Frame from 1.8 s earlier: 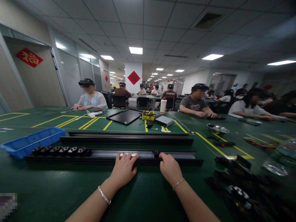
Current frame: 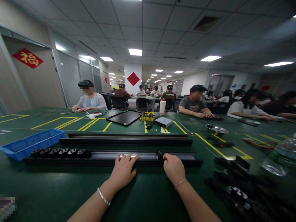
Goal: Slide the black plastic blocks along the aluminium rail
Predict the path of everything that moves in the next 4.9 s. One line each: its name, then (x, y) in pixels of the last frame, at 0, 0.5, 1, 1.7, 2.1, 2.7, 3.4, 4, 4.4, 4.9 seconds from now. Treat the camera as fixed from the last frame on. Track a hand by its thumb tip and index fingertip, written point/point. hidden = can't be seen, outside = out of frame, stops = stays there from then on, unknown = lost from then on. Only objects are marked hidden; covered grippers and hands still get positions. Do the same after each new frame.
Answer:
black plastic block: (160, 155) (161, 155) (163, 156) (168, 156) (170, 155) (171, 155) (175, 155) (176, 155) (177, 155) (181, 156)
right hand: (167, 159)/(163, 161) (169, 160)/(165, 162) (171, 159)/(167, 162) (175, 159)/(172, 162) (178, 157)/(175, 163) (178, 158)/(176, 163) (182, 158)/(178, 162) (184, 159)/(179, 162) (185, 159)/(181, 162) (188, 160)/(184, 162)

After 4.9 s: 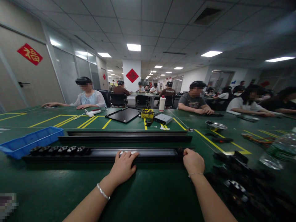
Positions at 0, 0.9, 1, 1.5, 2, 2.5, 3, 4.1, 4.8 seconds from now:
black plastic block: (180, 152) (181, 151) (181, 150) (181, 150) (181, 150) (185, 151) (191, 150) (197, 151) (199, 151)
right hand: (188, 156)/(184, 158) (177, 150)/(180, 148) (178, 150)/(181, 148) (178, 150)/(182, 146) (179, 151)/(182, 146) (183, 151)/(184, 148) (189, 150)/(194, 145) (196, 150)/(199, 148) (196, 150)/(200, 149)

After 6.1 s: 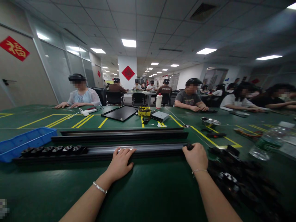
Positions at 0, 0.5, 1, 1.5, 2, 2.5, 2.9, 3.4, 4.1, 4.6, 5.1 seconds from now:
black plastic block: (80, 150) (80, 150) (80, 150) (81, 149) (81, 150) (82, 150) (83, 149) (85, 149) (86, 149) (87, 149) (89, 149)
left hand: (131, 162)/(136, 150) (130, 161)/(135, 150) (129, 158)/(133, 149) (96, 146)/(89, 140) (94, 147)/(87, 143) (94, 148)/(88, 144) (94, 148)/(85, 144) stops
right hand: (186, 146)/(191, 146) (187, 162)/(187, 161) (190, 154)/(186, 153) (174, 146)/(174, 142) (184, 146)/(182, 144) (177, 146)/(176, 143) unknown

